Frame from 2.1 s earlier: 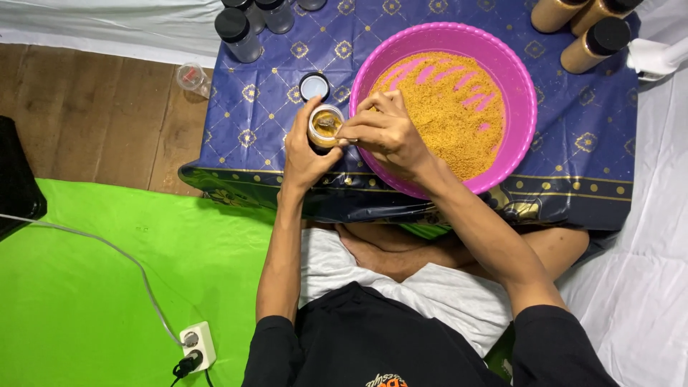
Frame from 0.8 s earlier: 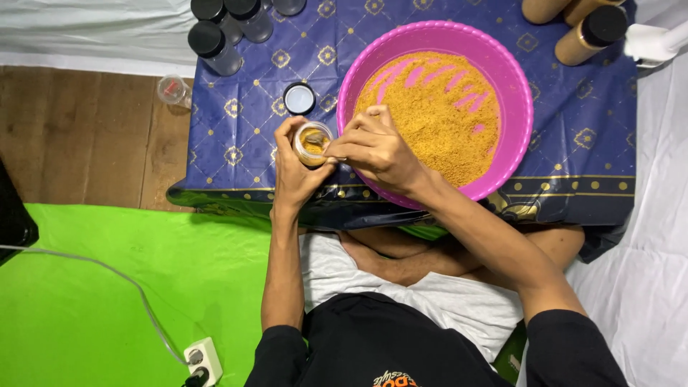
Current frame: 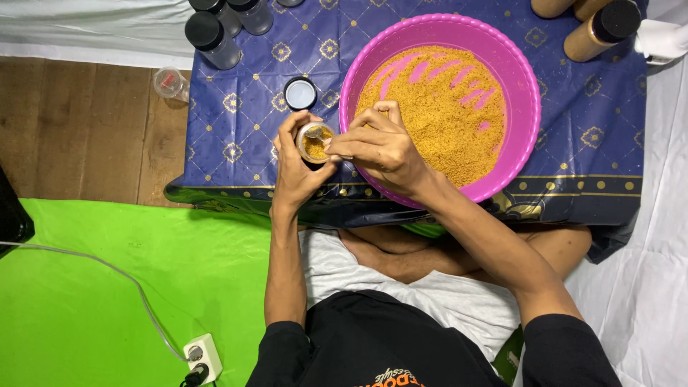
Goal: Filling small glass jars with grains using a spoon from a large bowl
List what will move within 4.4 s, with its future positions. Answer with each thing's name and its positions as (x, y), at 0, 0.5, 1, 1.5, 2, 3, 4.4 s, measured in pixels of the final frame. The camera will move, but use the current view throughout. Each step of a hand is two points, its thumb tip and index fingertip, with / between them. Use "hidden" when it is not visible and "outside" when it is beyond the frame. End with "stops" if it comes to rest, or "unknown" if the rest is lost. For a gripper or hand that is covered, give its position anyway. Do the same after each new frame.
right hand: (333, 157)/(325, 151) (331, 154)/(327, 147) (332, 157)/(327, 149) (334, 150)/(328, 144) (338, 141)/(337, 143) (334, 153)/(330, 148) (332, 150)/(325, 142)

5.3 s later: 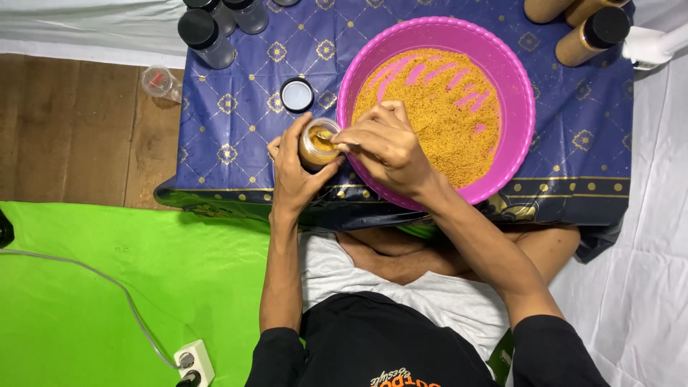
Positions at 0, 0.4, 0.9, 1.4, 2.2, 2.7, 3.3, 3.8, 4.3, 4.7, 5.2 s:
right hand: (338, 147)/(333, 141) (341, 142)/(334, 139) (334, 148)/(328, 146) (334, 155)/(326, 147) stops

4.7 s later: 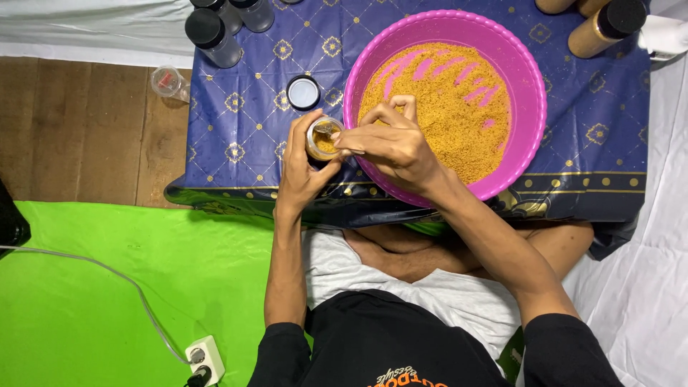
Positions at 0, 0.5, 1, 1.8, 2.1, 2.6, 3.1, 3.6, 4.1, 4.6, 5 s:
small metal spoon: (333, 135) (334, 136) (333, 136) (331, 138) (332, 139) (346, 141) (337, 137) (332, 136) (378, 111) (462, 120) (469, 112)
right hand: (342, 155)/(334, 146) (342, 156)/(333, 149) (339, 157)/(331, 146) (339, 160)/(330, 152) (340, 157)/(331, 149) (350, 142)/(345, 143) (343, 150)/(337, 146) (340, 157)/(335, 152) (397, 105)/(385, 111) (482, 110)/(464, 121) (499, 97)/(480, 104)

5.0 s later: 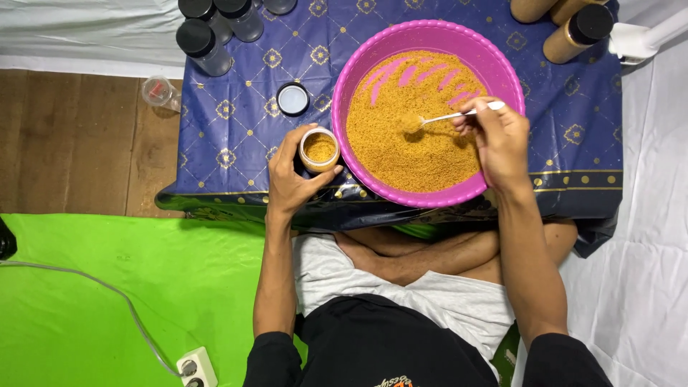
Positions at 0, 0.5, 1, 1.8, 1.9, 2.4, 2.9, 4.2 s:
small metal spoon: (454, 115) (458, 99) (427, 102) (334, 140) (332, 145) (341, 140) (337, 154) (326, 148)
right hand: (481, 101)/(463, 108) (489, 88)/(472, 92) (459, 87)/(443, 91) (340, 139)/(331, 138) (335, 148)/(330, 146) (353, 134)/(346, 136) (343, 162)/(341, 158) (333, 168)/(328, 167)

